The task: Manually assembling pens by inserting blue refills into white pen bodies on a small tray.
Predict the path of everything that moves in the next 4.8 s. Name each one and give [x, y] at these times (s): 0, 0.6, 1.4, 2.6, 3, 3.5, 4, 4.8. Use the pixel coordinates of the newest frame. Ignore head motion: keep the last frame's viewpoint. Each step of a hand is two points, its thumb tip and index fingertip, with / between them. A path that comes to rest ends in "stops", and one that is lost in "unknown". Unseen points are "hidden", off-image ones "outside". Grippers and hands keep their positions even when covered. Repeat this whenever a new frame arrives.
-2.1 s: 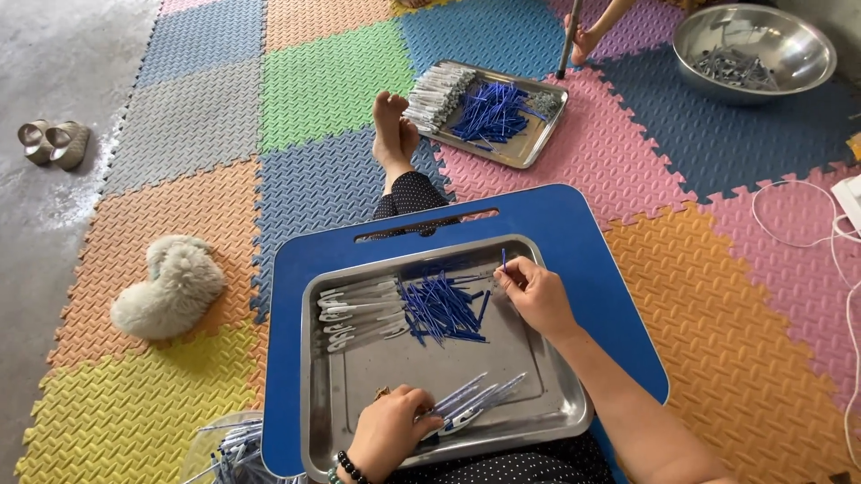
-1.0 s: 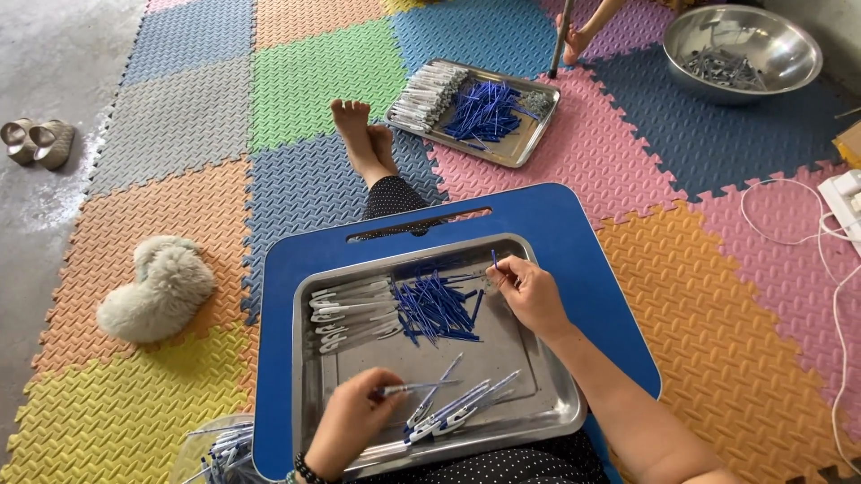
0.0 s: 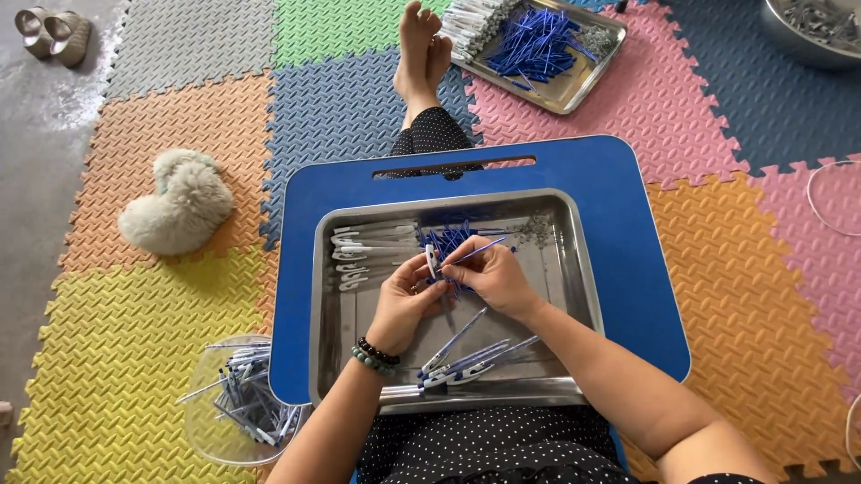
white and clear pen body: [435, 274] [435, 275] [434, 281] [459, 294] [452, 296] [427, 284] [436, 281] [431, 328]
thin blue pen refill: [475, 251] [477, 257] [463, 232] hidden hidden hidden hidden hidden
thin blue pen refill: hidden hidden hidden hidden [464, 260] [462, 241] [473, 227] [461, 270]
left hand: [443, 283]/[432, 252] [448, 282]/[431, 257] [439, 282]/[433, 258] [465, 312]/[459, 284] [453, 308]/[456, 286] [429, 292]/[428, 270] [440, 292]/[437, 271] [441, 302]/[454, 301]
right hand: [441, 269]/[446, 261] [439, 276]/[443, 271] [461, 259]/[461, 222] [457, 253]/[472, 265] [471, 233]/[464, 242] [457, 260]/[458, 250] [474, 237]/[470, 225] [477, 246]/[453, 259]

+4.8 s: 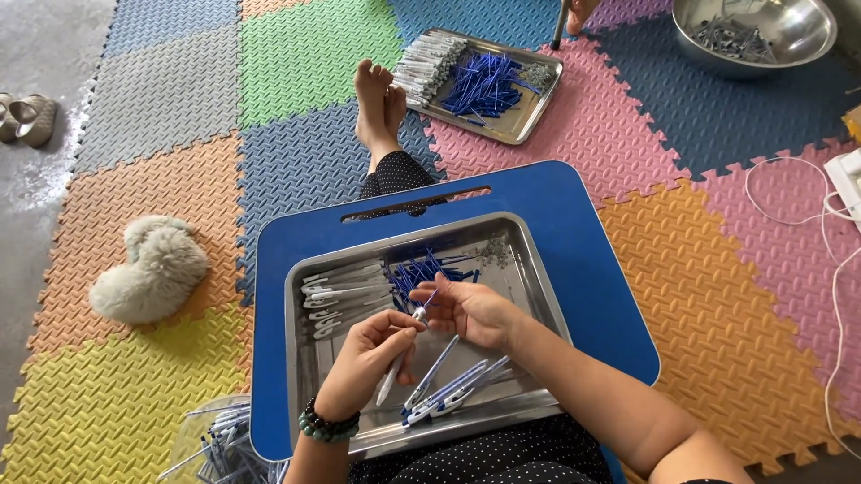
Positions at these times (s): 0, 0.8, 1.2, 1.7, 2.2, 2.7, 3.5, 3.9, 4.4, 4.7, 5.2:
white and clear pen body: [398, 360] [349, 306] [367, 306] [358, 309] [358, 309] hidden hidden hidden hidden hidden hidden
white and clear pen body: [432, 371] [432, 371] [432, 371] [442, 376] [430, 333] [398, 309] [405, 326] [405, 326] [406, 326] [399, 328] [416, 342]
thin blue pen refill: [429, 300] [491, 234] [511, 244] [519, 240] [520, 236] [444, 276] [434, 290] [434, 295] [425, 320] [421, 268] hidden
left hand: [410, 333]/[422, 331] [348, 314]/[354, 304] [395, 328]/[394, 323] [436, 390]/[431, 382] [417, 350]/[422, 337] [388, 304]/[384, 289] [390, 308]/[400, 291] [390, 309]/[398, 290] [393, 310]/[398, 292] [386, 310]/[393, 291] [413, 320]/[423, 307]
right hand: [441, 275]/[422, 290] [480, 245]/[481, 232] [496, 249]/[505, 247] [504, 244]/[509, 242] [504, 231]/[502, 233] [419, 301]/[422, 292] [406, 313]/[412, 305] [405, 317]/[409, 310] [406, 322]/[396, 308] [436, 301]/[428, 269] [419, 291]/[424, 298]

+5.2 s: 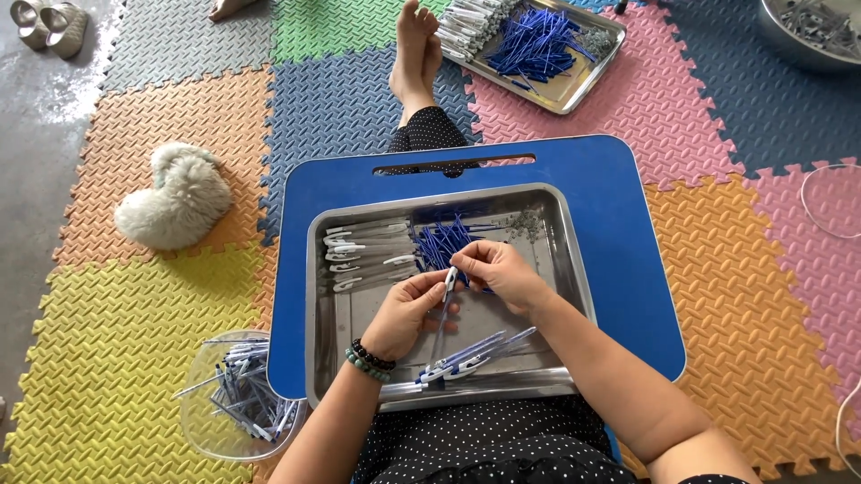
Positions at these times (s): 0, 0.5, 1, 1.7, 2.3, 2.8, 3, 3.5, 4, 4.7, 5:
white and clear pen body: [445, 305] [439, 320] [422, 303] [428, 322] [368, 244] [339, 247] [368, 236] [401, 233] [372, 233] stops
white and clear pen body: hidden hidden hidden hidden [467, 360] [467, 360] [467, 360] [467, 360] [467, 360] [472, 356] [472, 342]
thin blue pen refill: hidden [478, 249] [455, 277] [455, 269] [547, 204] [552, 203] [552, 205] [553, 203] [565, 194] [554, 199] [548, 195]
left hand: [442, 283]/[453, 271] [437, 285]/[450, 270] [423, 276]/[437, 273] [427, 285]/[439, 281] [352, 228]/[331, 201] [324, 236]/[299, 227] [356, 217]/[326, 184] [383, 230]/[395, 225] [430, 343]/[425, 331] [437, 377]/[438, 371] [450, 343]/[447, 343]
right hand: [453, 254]/[456, 262] [487, 226]/[481, 227] [451, 266]/[447, 277] [463, 252]/[456, 256] [539, 206]/[539, 199] [541, 204]/[544, 207] [545, 203]/[545, 208] [547, 203]/[540, 207] [553, 199]/[546, 202] [542, 214]/[540, 208] [540, 214]/[540, 209]

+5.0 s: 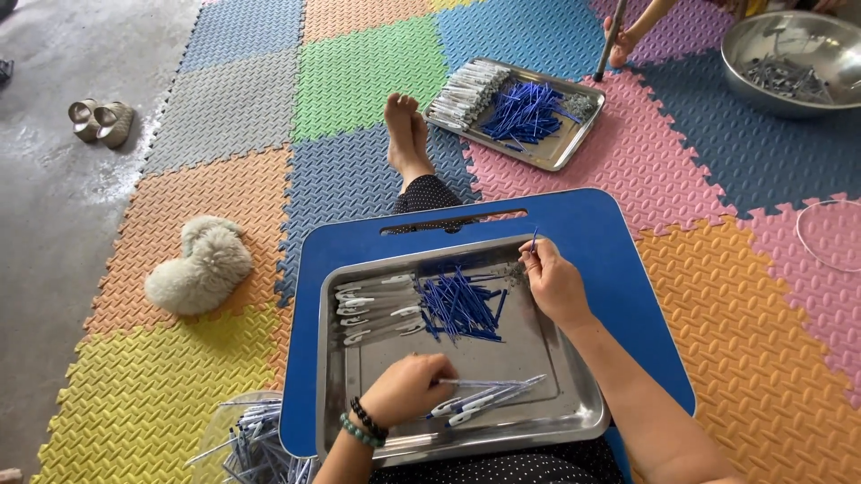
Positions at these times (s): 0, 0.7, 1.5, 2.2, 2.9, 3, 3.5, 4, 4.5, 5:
white and clear pen body: [471, 383] [445, 351] [436, 331] [440, 333] [442, 332] [438, 328] [433, 335] [434, 335] [439, 336] [434, 312]
thin blue pen refill: [533, 239] [524, 245] [523, 244] [520, 244] [527, 243] [529, 240] [473, 272] [462, 290] [469, 295] [473, 283]
left hand: [449, 385]/[447, 386] [445, 329]/[452, 331] [434, 321]/[444, 316] [436, 331]/[450, 316] [439, 329]/[452, 315] [436, 322]/[447, 308] [433, 326]/[440, 310] [433, 330]/[436, 308] [439, 335]/[441, 306] [430, 310]/[428, 287]
right hand: [527, 257]/[527, 253] [519, 261]/[521, 255] [519, 263]/[522, 260] [516, 263]/[519, 261] [519, 263]/[524, 265] [522, 255]/[518, 260] [457, 296]/[454, 287] [448, 311]/[448, 310] [444, 320]/[445, 314] [444, 295]/[450, 292]

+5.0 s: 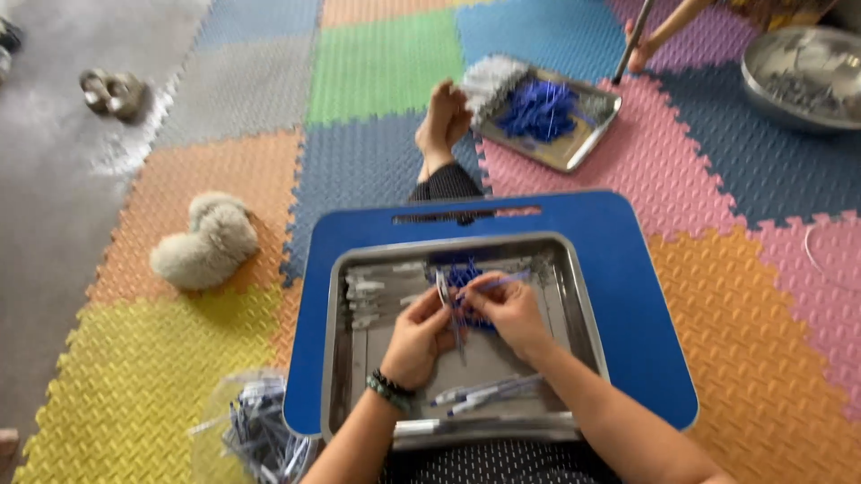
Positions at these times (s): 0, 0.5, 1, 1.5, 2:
white and clear pen body: [451, 309] [456, 316] [458, 320] [444, 316] [469, 344]
thin blue pen refill: [492, 284] [496, 297] [492, 305] [487, 268] hidden
left hand: [447, 308]/[445, 284] [456, 318]/[451, 292] [459, 322]/[447, 295] [449, 321]/[442, 293] [471, 347]/[472, 319]
right hand: [463, 293]/[469, 290] [460, 306]/[466, 300] [457, 313]/[462, 310] [480, 308]/[486, 265] [469, 304]/[475, 311]

